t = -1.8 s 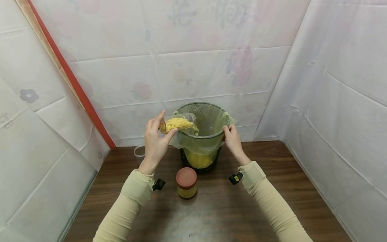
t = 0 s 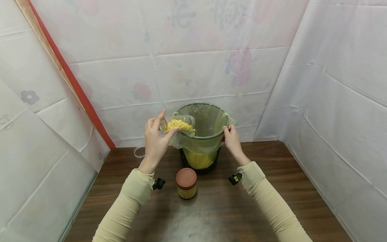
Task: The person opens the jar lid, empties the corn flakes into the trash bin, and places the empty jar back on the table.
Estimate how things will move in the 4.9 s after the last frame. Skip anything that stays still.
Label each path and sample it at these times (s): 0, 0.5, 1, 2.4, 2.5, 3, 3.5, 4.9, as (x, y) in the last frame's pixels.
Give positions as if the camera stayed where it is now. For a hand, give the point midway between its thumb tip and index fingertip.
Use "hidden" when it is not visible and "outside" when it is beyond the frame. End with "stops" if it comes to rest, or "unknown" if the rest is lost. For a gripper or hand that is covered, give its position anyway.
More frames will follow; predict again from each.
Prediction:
left hand: (166, 119) (167, 120) (166, 119) (169, 118) (169, 118) (171, 118) (175, 118) (169, 115)

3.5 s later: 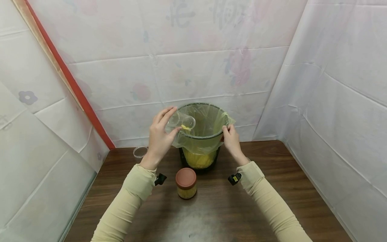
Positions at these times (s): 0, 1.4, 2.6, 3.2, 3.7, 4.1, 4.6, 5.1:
left hand: (174, 118) (168, 115) (183, 111) (173, 114) (170, 109) (170, 111) (168, 110) (165, 109)

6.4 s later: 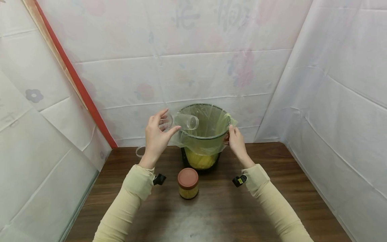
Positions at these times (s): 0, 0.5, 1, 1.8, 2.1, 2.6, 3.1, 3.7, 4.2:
small clear plastic jar: (180, 122) (179, 123) (176, 123) (167, 130) (162, 131) (156, 142) (157, 151) (159, 159) (160, 165)
left hand: (169, 118) (166, 124) (163, 128) (157, 134) (154, 140) (152, 149) (154, 157) (156, 164) (156, 170)
right hand: (224, 130) (229, 128) (230, 129) (229, 137) (228, 142) (227, 150) (224, 158) (222, 166) (222, 170)

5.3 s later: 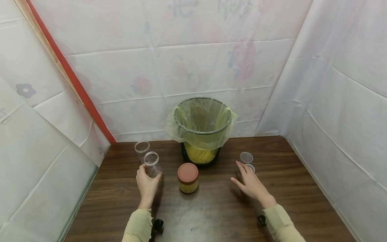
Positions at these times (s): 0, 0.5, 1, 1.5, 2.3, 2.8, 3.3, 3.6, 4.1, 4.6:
small clear plastic jar: (152, 165) (149, 162) (145, 162) stops
left hand: (148, 170) (144, 168) (140, 167) (138, 167) (136, 167) (136, 170) (137, 170) (136, 170) (132, 166) (136, 167)
right hand: (229, 170) (234, 172) (237, 172) (240, 173) (244, 174) stops

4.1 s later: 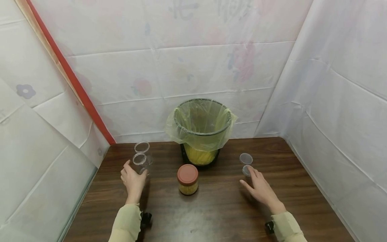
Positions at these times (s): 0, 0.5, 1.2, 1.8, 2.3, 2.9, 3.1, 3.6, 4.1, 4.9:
wide clear jar of corn flakes: (188, 183) (188, 183) (188, 183) (188, 183) (188, 183) (190, 182) (192, 181) (194, 179) (197, 177) (200, 178)
reddish-brown jar lid: (187, 173) (187, 173) (187, 173) (187, 173) (188, 173) (191, 173) (193, 172) (198, 171) (204, 171) (210, 170)
left hand: (132, 167) (136, 168) (148, 172) (155, 178) (157, 179) (162, 179) (167, 179) (179, 181) (187, 183) (194, 180)
right hand: (240, 174) (226, 174) (199, 176) (184, 176) (182, 176) (184, 175) (186, 174) (193, 172) (198, 173) (205, 171)

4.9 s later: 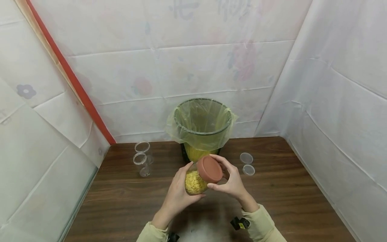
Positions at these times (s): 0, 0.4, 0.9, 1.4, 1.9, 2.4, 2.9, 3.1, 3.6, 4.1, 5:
reddish-brown jar lid: (210, 169) (211, 169) (210, 169) (211, 168) (211, 168) (211, 170) (215, 174) (215, 174) (215, 171) (214, 171) (217, 175)
right hand: (205, 171) (205, 170) (203, 166) (201, 161) (200, 163) (198, 167) (201, 172) (203, 167) (208, 158) (206, 162) (206, 171)

